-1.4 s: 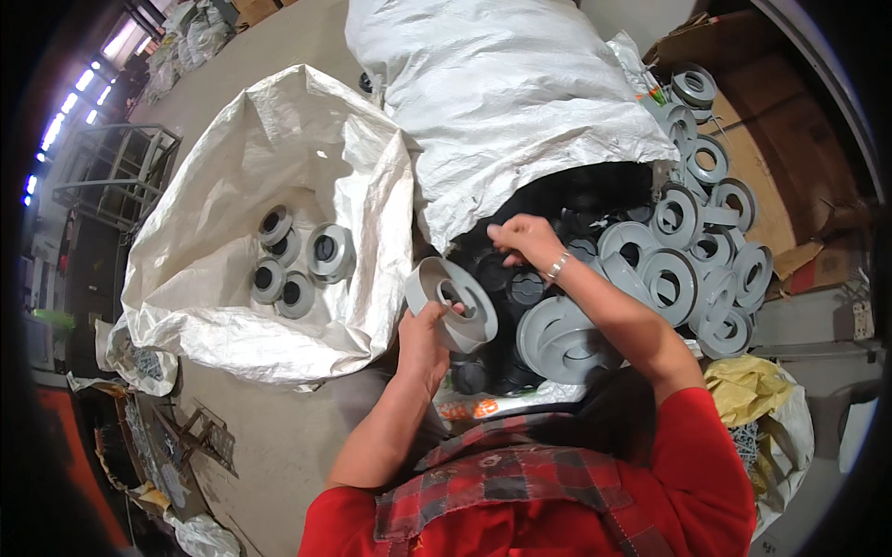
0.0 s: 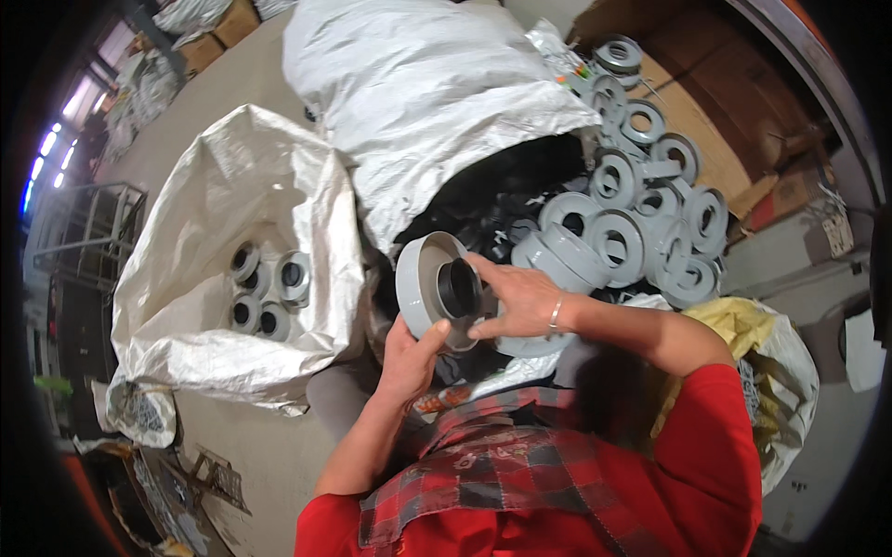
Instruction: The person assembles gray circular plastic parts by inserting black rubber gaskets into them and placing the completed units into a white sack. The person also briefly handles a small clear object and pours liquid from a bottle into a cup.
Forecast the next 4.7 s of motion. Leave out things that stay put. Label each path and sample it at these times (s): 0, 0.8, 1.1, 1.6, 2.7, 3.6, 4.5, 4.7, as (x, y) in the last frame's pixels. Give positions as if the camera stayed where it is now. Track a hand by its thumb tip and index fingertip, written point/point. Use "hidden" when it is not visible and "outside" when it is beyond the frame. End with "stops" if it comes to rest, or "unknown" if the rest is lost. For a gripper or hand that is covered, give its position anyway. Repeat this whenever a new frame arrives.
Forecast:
gray plastic ring: (439, 290) (276, 311) stops
black rubber gasket: (457, 288) (273, 312) stops
gray plastic ring: hidden (567, 144) (532, 166) (393, 283) (424, 302) hidden hidden hidden
gray plastic ring: hidden hidden hidden hidden hidden (425, 313) (417, 295) (441, 294)
black rubber gasket: hidden hidden hidden hidden hidden hidden (438, 271) (457, 276)
left hand: (446, 319)/(442, 293) (420, 282)/(400, 263) (426, 290)/(407, 265) (384, 280)/(388, 279) (427, 327)/(426, 305) (408, 312)/(408, 294) (427, 306)/(425, 290) (414, 304)/(435, 291)
right hand: (466, 329)/(476, 267) (592, 131)/(588, 127) (572, 108)/(565, 99) (440, 237)/(452, 233) (446, 310)/(455, 271) (432, 240)/(442, 221) (452, 255)/(452, 259) (464, 257)/(470, 247)

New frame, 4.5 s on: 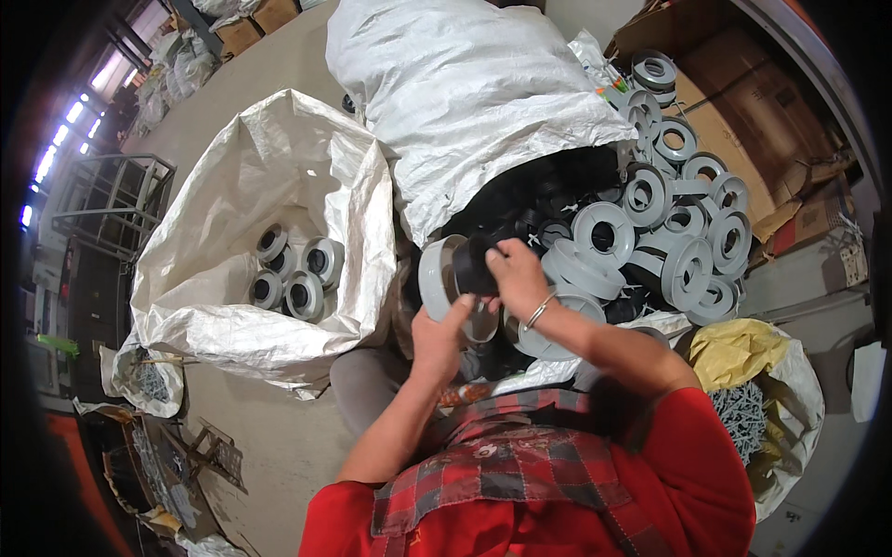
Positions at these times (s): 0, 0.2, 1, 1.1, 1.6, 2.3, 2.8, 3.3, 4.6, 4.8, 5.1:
gray plastic ring: (454, 287) (477, 285) (476, 288) (480, 288) (498, 306) (522, 293) (531, 295) (521, 290) (289, 274) stops
black rubber gasket: (475, 266) (495, 272) (500, 292) (502, 296) (521, 324) hidden hidden (536, 307) hidden hidden hidden
open white woven sack: (265, 244) (265, 244) (265, 244) (265, 244) (265, 244) (265, 244) (265, 244) (265, 244) (264, 236) (284, 259) (282, 248)
left hand: (464, 298)/(461, 283) (453, 294)/(473, 285) (488, 318)/(483, 309) (495, 321)/(491, 313) (509, 335)/(501, 320) (521, 362)/(509, 283) (525, 341)/(525, 293) (525, 340)/(517, 313) (313, 330)/(293, 334) (315, 355)/(308, 373) (348, 323)/(341, 327)
right hand: (491, 251)/(490, 256) (505, 254)/(510, 245) (505, 326)/(492, 259) (506, 327)/(495, 267) (530, 343)/(511, 299) (532, 313)/(524, 281) (541, 300)/(532, 290) (525, 329)/(533, 287) (356, 278)/(335, 269) (419, 291)/(412, 284) (534, 199)/(541, 200)

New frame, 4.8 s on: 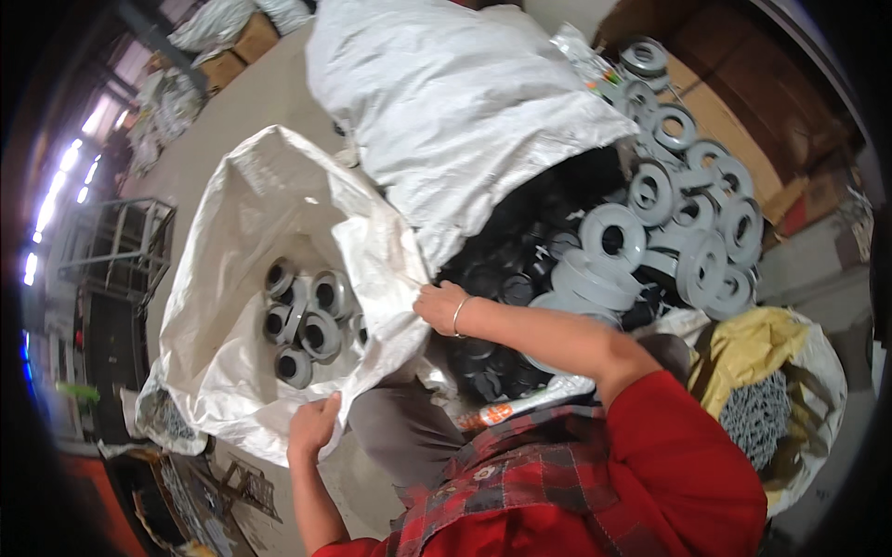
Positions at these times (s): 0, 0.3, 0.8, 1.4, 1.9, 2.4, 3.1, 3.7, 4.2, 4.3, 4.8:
gray plastic ring: (596, 281) (596, 281) (600, 283) (484, 292) (502, 322) (450, 307) (331, 282) stops
black rubber gasket: hidden hidden (552, 221) (496, 283) (516, 322) (470, 308) (328, 279) stops
gray plastic ring: hidden hidden hidden (582, 276) (582, 276) (582, 276) (505, 302) (479, 301) (503, 327) (504, 326) (259, 278)
black rubber gasket: hidden hidden hidden hidden hidden hidden hidden (498, 275) (519, 333) (520, 332) (255, 286)
left hand: (334, 392)/(329, 408) (362, 362)/(356, 366) (613, 320)/(602, 286) (469, 298)/(479, 282) (478, 328)/(494, 314) (461, 353)/(427, 321) (477, 304)/(485, 292) (460, 305)/(471, 299) (479, 339)/(491, 327) (481, 339)/(494, 326) (354, 315)/(299, 296)
right hand: (431, 317)/(424, 309) (539, 211)/(546, 210) (558, 227)/(572, 211) (515, 315)/(504, 277) (536, 350)/(506, 312) (522, 324)/(528, 332) (525, 228)/(530, 224) (520, 287)/(528, 279) (540, 341)/(506, 315) (539, 346)/(508, 310) (569, 330)/(573, 289)

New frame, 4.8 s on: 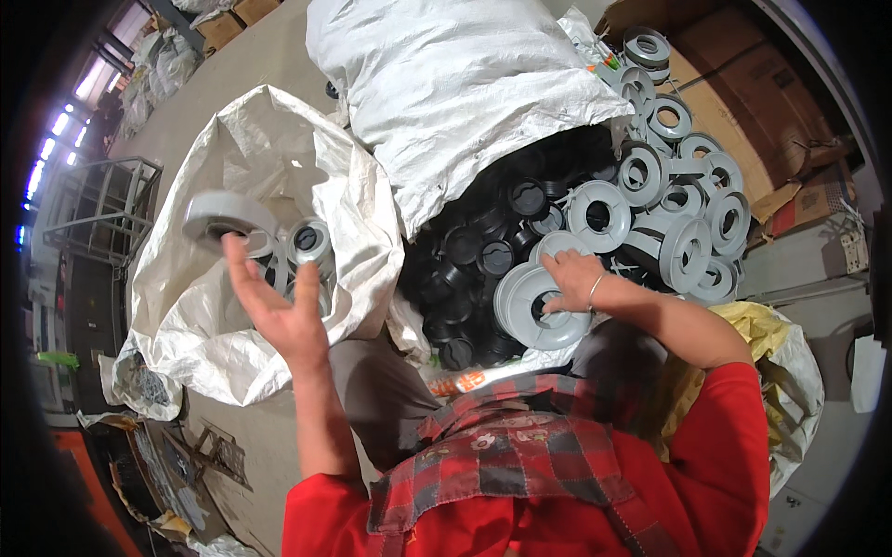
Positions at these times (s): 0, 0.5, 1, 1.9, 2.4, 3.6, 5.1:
gray plastic ring: (542, 306) (457, 324) (447, 316) (472, 302) (488, 323) (258, 251) hidden
black rubber gasket: (527, 196) (527, 196) (531, 203) (503, 295) (504, 331) hidden hidden
gray plastic ring: (562, 253) (562, 253) (562, 253) (562, 253) (562, 253) (528, 297) (445, 276)
left hand: (325, 267)/(270, 246) (485, 340)/(480, 299) (485, 330)/(459, 290) (479, 319)/(480, 299) (464, 331)/(477, 311) (511, 349)/(536, 317) (464, 312)/(454, 287)
right hand: (544, 301)/(550, 260) (512, 215)/(526, 185) (521, 202)/(532, 200) (513, 323)/(502, 258) (524, 346)/(484, 318) (531, 266)/(536, 245) (487, 274)/(492, 295)

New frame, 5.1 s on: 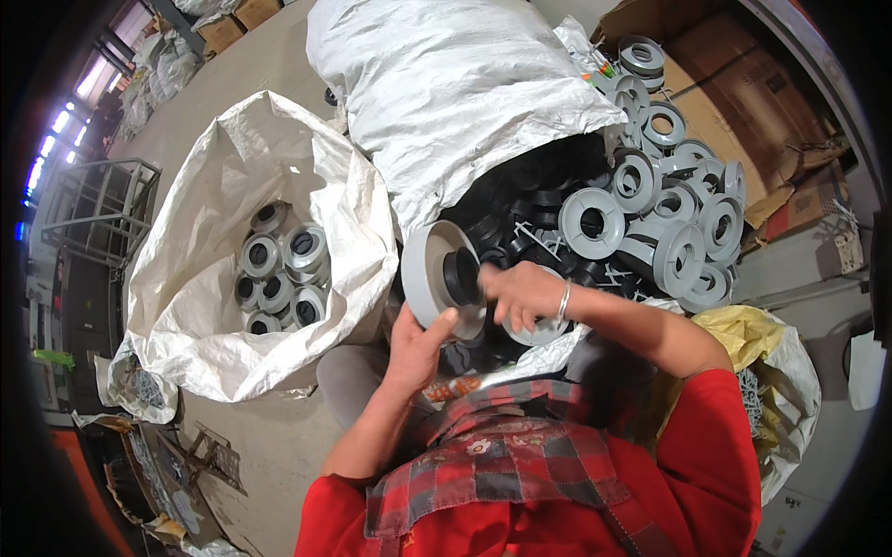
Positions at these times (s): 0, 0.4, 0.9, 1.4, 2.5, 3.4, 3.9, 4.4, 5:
gray plastic ring: (442, 280) (252, 226) hidden hidden hidden hidden hidden hidden hidden
gray plastic ring: (535, 315) (535, 315) (493, 324) (439, 282) (441, 278) hidden hidden hidden hidden
black rubber gasket: hidden hidden hidden (485, 244) (465, 280) hidden hidden hidden hidden
gray plastic ring: (591, 223) (591, 223) (591, 223) (591, 223) (591, 223) (494, 297) (468, 274) (484, 301) (494, 319)
black rubber gasket: hidden hidden hidden hidden hidden hidden (487, 264) (503, 305) (511, 322)
left hand: (461, 315)/(451, 291) (346, 281)/(288, 248) (476, 350)/(479, 317) (423, 279)/(430, 274) (458, 319)/(437, 291) (485, 314)/(478, 294) (460, 279)/(464, 269) (468, 303)/(481, 296) (473, 323)/(483, 314)
right hand: (484, 279)/(488, 300) (528, 293)/(530, 258) (496, 261)/(495, 247) (493, 230)/(495, 227) (475, 279)/(484, 311) (507, 202)/(524, 169) (491, 292)/(477, 237) (517, 315)/(489, 295) (524, 333)/(495, 325)

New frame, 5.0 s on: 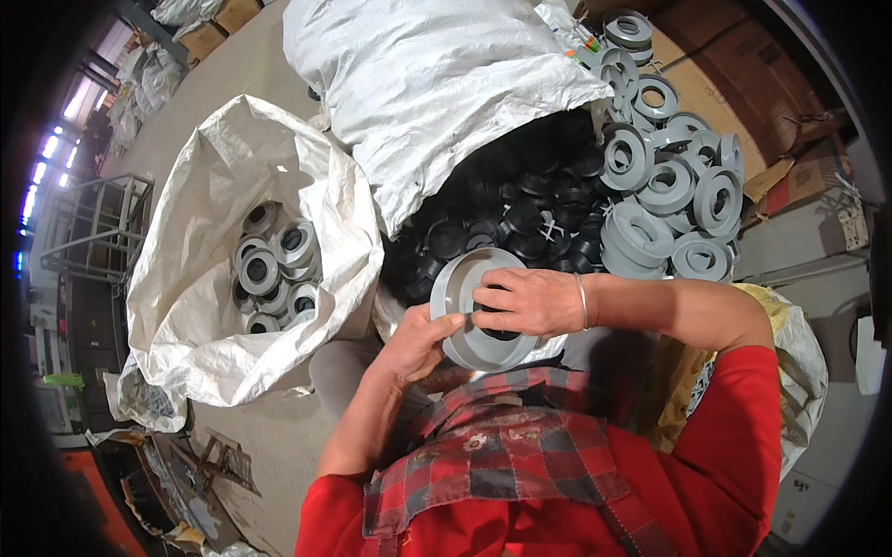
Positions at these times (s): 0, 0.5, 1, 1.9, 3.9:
gray plastic ring: (484, 308) (476, 309) (472, 291) (223, 255) hidden
black rubber gasket: (499, 312) (490, 315) (490, 289) hidden hidden
gray plastic ring: (640, 233) (640, 233) (640, 233) (635, 238) (427, 280)
left hand: (459, 314)/(471, 304) (454, 293)/(461, 292) (463, 302)/(470, 284) (317, 448)/(391, 382) (440, 313)/(434, 284)
right hand: (514, 322)/(482, 315) (508, 321)/(474, 305) (502, 316)/(470, 267) (613, 239)/(631, 230) (461, 307)/(467, 264)

